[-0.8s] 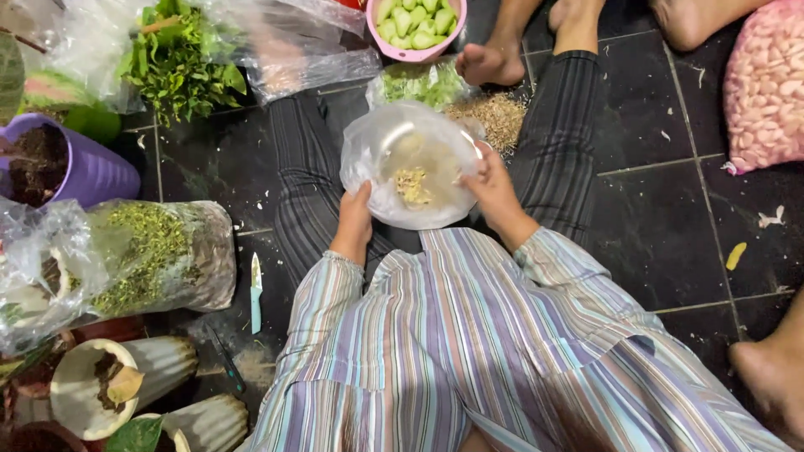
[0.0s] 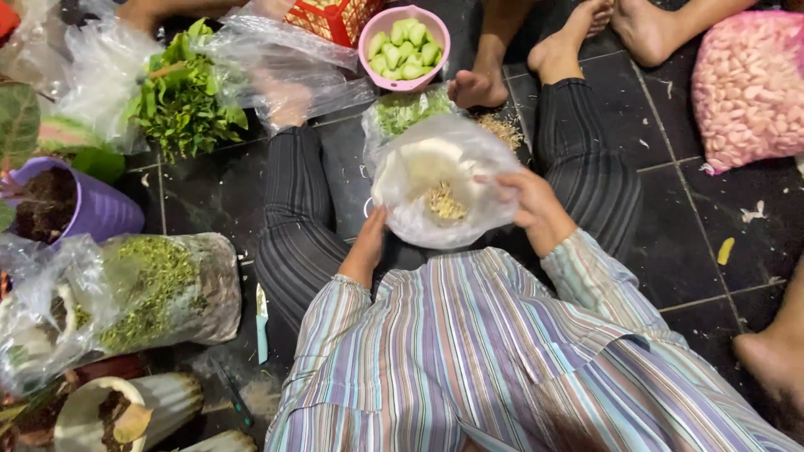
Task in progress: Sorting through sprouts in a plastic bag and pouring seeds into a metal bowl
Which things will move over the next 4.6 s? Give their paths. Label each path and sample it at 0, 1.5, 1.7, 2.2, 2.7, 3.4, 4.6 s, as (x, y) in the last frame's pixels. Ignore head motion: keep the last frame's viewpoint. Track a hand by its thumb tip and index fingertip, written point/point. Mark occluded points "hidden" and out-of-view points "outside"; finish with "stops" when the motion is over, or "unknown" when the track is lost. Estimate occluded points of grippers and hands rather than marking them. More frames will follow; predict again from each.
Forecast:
clear plastic bag with sprout scraps: (445, 183) (471, 191) (456, 212) (456, 233) stops
small two-handled metal pot of bean sprouts: (417, 173) (293, 126) (236, 137) (227, 177) (233, 185) stops
large perforated steel bowl: hidden hidden hidden hidden outside (519, 16) (438, 137)
left hand: (386, 203)/(387, 198) (259, 174)/(249, 182) (224, 190)/(218, 200) (227, 224)/(222, 232) (226, 223)/(227, 228) (388, 179)/(373, 165) (405, 189)/(393, 184)
right hand: (492, 176)/(495, 159) (514, 181)/(502, 178) (495, 185)/(512, 167) (532, 79)/(545, 76) outside/(587, 5) (540, 61)/(551, 39) (517, 135)/(511, 124)

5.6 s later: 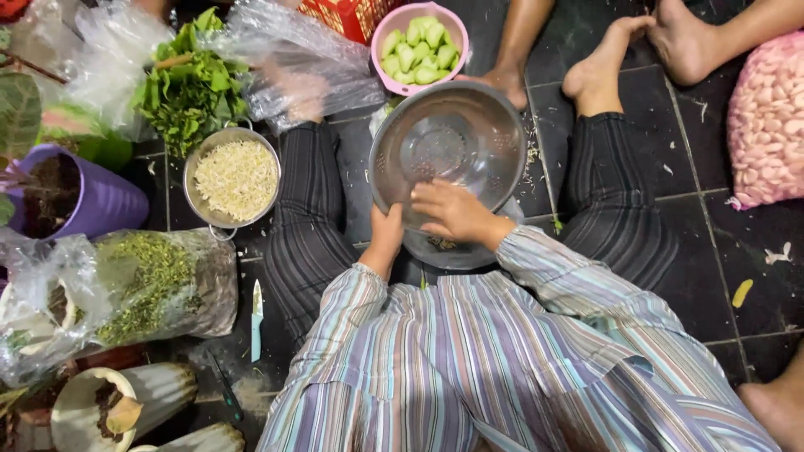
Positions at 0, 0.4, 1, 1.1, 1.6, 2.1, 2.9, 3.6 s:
clear plastic bag with sprout scraps: (450, 249) (450, 249) (450, 249) (450, 249) (450, 249) (450, 249) (450, 249) (456, 217)
large perforated steel bowl: (447, 151) (440, 157) (443, 158) (439, 157) (451, 181) (462, 206) (476, 207) (563, 83)
left hand: (400, 204)/(393, 185) (400, 208)/(389, 190) (398, 207)/(388, 191) (395, 207)/(387, 193) (412, 203)/(389, 185) (413, 213)/(390, 190) (414, 217)/(391, 187) (410, 218)/(382, 205)
right hand: (419, 226)/(407, 194) (426, 205)/(432, 166) (430, 203)/(444, 163) (438, 204)/(447, 168) (503, 187)/(503, 169) (523, 195)/(530, 174) (543, 201)/(542, 182) (574, 124)/(589, 126)

